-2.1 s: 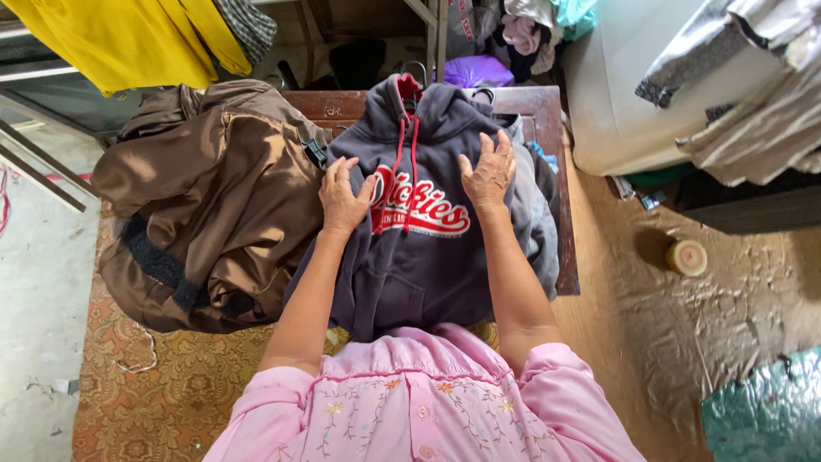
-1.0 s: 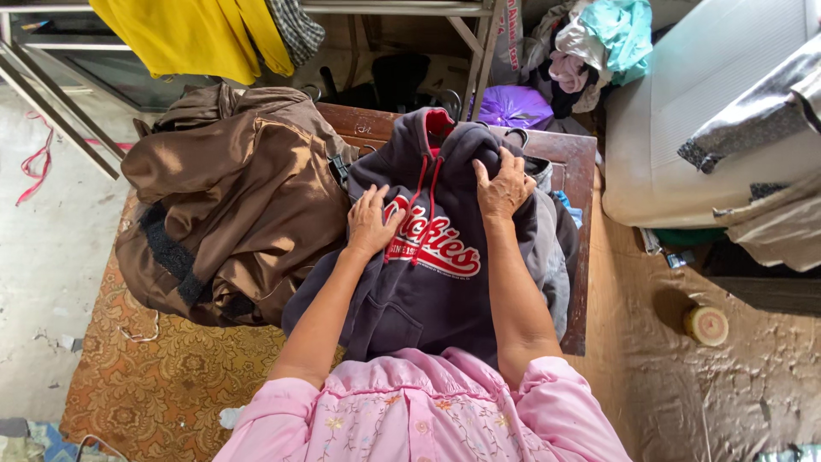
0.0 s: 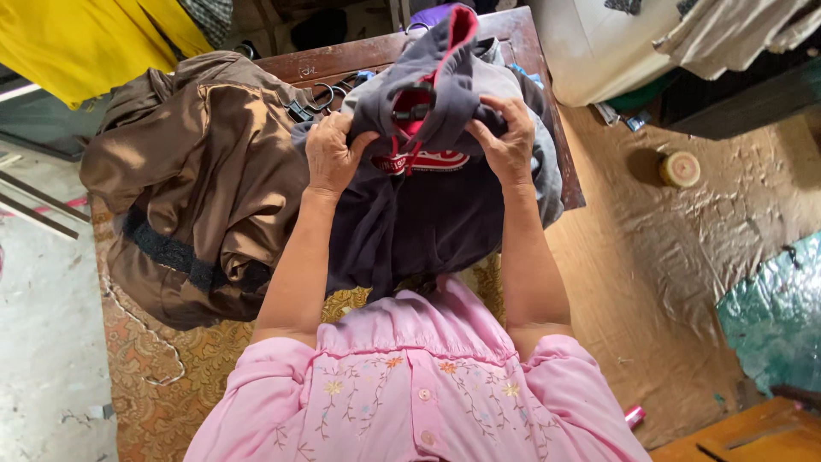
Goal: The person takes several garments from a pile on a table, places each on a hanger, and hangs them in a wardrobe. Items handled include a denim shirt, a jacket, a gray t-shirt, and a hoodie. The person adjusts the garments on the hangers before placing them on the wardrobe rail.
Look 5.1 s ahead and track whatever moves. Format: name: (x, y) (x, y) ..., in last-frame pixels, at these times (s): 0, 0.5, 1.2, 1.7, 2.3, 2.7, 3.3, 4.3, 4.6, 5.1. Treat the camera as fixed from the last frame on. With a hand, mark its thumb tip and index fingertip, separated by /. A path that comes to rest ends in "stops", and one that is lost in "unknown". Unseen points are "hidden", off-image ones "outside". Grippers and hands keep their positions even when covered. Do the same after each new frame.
dark gray Dickies hoodie with black hanger: (417, 169) (413, 183) (410, 181) (406, 181) (403, 181) (395, 192) (408, 187) (416, 188) (421, 193) (415, 207)
left hand: (380, 132)/(355, 127) (368, 138)/(356, 132) (343, 140)/(336, 142) (362, 147)/(341, 124) (371, 153)/(359, 143) (360, 152)/(348, 138) (369, 148)/(365, 126) (364, 155)/(347, 150) (367, 166)/(347, 164) (352, 196)/(332, 204)
right hand: (465, 121)/(482, 97) (415, 124)/(424, 103) (425, 121)/(433, 112) (418, 124)/(424, 108) (431, 143)/(443, 117) (435, 132)/(440, 119) (432, 138)/(440, 106) (447, 121)/(471, 105) (450, 119)/(472, 101) (432, 130)/(451, 106)

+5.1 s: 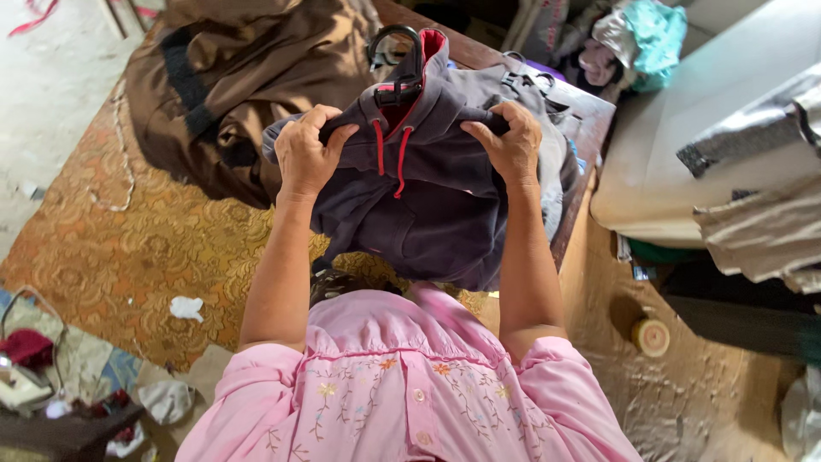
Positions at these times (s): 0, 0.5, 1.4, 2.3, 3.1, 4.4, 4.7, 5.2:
dark gray Dickies hoodie with black hanger: (408, 182) (345, 204) (123, 315) (19, 353) (36, 377) (59, 407) (73, 450) (66, 444)
left hand: (360, 124)/(339, 121) (254, 157)/(231, 158) (44, 340)/(25, 346) outside outside outside outside outside
right hand: (464, 125)/(493, 118) (376, 129)/(408, 111) (139, 248)/(132, 230) outside (15, 296)/(5, 268) (61, 338)/(48, 317) (48, 355)/(32, 332) (63, 343)/(41, 326)

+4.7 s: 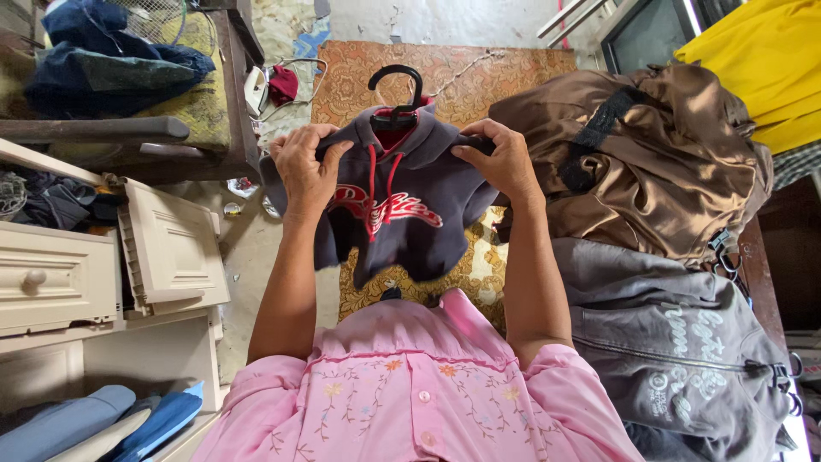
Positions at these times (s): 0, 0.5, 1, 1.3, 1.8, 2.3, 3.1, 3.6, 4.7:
dark gray Dickies hoodie with black hanger: (387, 199) (391, 192) (394, 199) (392, 230) (383, 274) (339, 281) (179, 352) (97, 402) outside
left hand: (352, 138)/(335, 132) (341, 147)/(324, 143) (333, 168)/(314, 168) (316, 203)/(302, 204) (296, 253)/(277, 257) (241, 305)/(218, 294) (87, 407)/(61, 399) outside outside
right hand: (455, 152)/(464, 135) (462, 156)/(466, 136) (455, 160)/(459, 137) (452, 161)/(454, 143) (424, 195)/(429, 178) (369, 220)/(376, 202) (194, 284)/(200, 267) (105, 326)/(112, 308) outside

